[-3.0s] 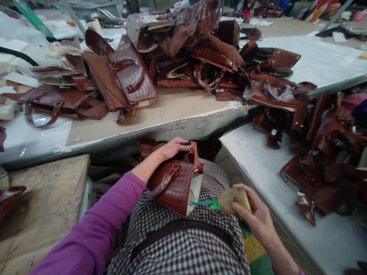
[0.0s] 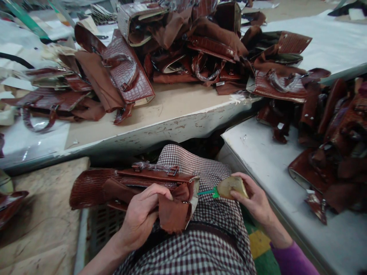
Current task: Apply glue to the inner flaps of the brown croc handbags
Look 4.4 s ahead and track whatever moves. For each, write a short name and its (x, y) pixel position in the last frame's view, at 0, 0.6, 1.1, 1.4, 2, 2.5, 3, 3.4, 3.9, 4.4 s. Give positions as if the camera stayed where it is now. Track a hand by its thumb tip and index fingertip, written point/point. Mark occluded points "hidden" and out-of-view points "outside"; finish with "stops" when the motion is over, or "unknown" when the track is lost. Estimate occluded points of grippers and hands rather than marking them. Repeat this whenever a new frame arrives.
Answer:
glue bottle with green nozzle: (231, 188) (232, 195) (234, 204) (235, 212) (236, 209) (235, 207) (232, 204) (234, 207) (233, 206) (236, 209)
right hand: (232, 191)/(234, 177) (231, 196)/(234, 186) (235, 203)/(237, 193) (236, 213)/(239, 200) (237, 207)/(238, 199) (237, 206)/(238, 197) (234, 204)/(238, 195) (236, 205)/(235, 197) (235, 203)/(234, 197) (236, 205)/(238, 196)

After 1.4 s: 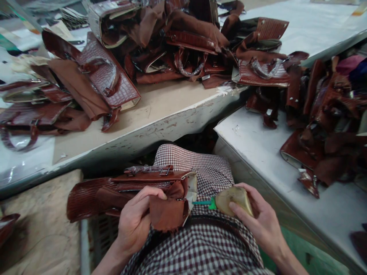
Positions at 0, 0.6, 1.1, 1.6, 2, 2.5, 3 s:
glue bottle with green nozzle: (232, 201) (233, 198) (232, 196) (229, 193) (231, 196) (231, 195) (233, 197)
right hand: (232, 201)/(235, 189) (232, 195)/(234, 188) stops

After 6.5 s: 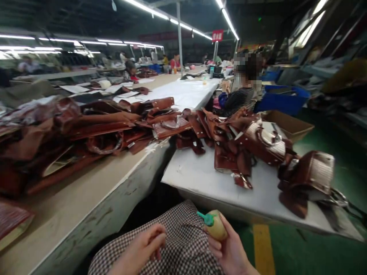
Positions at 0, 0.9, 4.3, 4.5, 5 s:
glue bottle with green nozzle: (215, 225) hidden hidden hidden (175, 219)
brown croc handbag: (308, 182) (308, 182) hidden hidden outside

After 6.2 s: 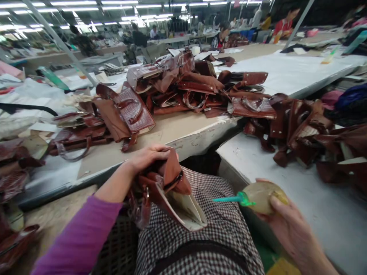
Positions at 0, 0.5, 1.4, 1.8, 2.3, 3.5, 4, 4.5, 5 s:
glue bottle with green nozzle: (263, 198) (248, 203) (241, 204) (242, 203) (241, 194) (241, 200) (244, 210) (242, 197) (241, 213)
brown croc handbag: (165, 191) (179, 200) stops
left hand: (176, 156)/(176, 162) (200, 168)/(193, 171) stops
right hand: (269, 196)/(260, 182) (250, 206)/(252, 189) (232, 220)/(225, 189) (235, 215)/(229, 186) (239, 197)/(241, 180) (243, 206)/(244, 188) (245, 218)/(244, 197) (242, 201)/(245, 186) (242, 218)/(238, 197)

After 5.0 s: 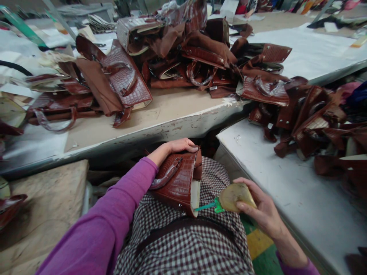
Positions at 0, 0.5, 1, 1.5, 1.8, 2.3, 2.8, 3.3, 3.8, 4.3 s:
glue bottle with green nozzle: (236, 198) (271, 189) (241, 182) (233, 177) (231, 177) (231, 184) (229, 184) (231, 183) (229, 183) (229, 188)
brown croc handbag: (175, 180) (169, 165) (153, 168) (152, 168) (151, 168) (149, 171) (147, 175) (147, 176) (147, 176) (146, 179)
left hand: (200, 152)/(191, 154) (182, 132)/(181, 135) (172, 157)/(177, 162) (168, 159)/(173, 164) (169, 161)/(174, 166) (166, 166)/(172, 170) (166, 172)/(171, 175) (166, 173)/(172, 176) (167, 175)/(173, 176) (167, 184)/(172, 186)
right hand: (236, 203)/(235, 183) (283, 184)/(263, 177) (242, 184)/(245, 173) (233, 178)/(236, 168) (231, 178)/(235, 167) (230, 184)/(232, 173) (229, 185)/(231, 173) (230, 185)/(233, 173) (228, 182)/(231, 173) (229, 186)/(230, 178)

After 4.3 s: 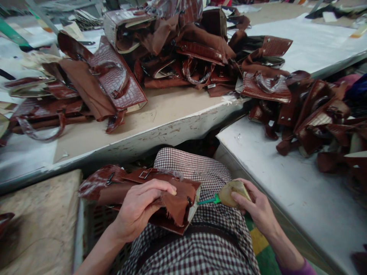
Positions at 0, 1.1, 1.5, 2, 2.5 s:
glue bottle with green nozzle: (233, 194) (236, 210) (238, 208) (234, 202) (246, 204)
left hand: (167, 198)/(173, 200) (168, 199)/(175, 202) (165, 192)/(172, 196) (166, 193)/(173, 197) (169, 182)/(175, 185)
right hand: (233, 192)/(233, 183) (236, 208)/(236, 197) (238, 206)/(239, 195) (234, 202)/(239, 192) (249, 204)/(244, 195)

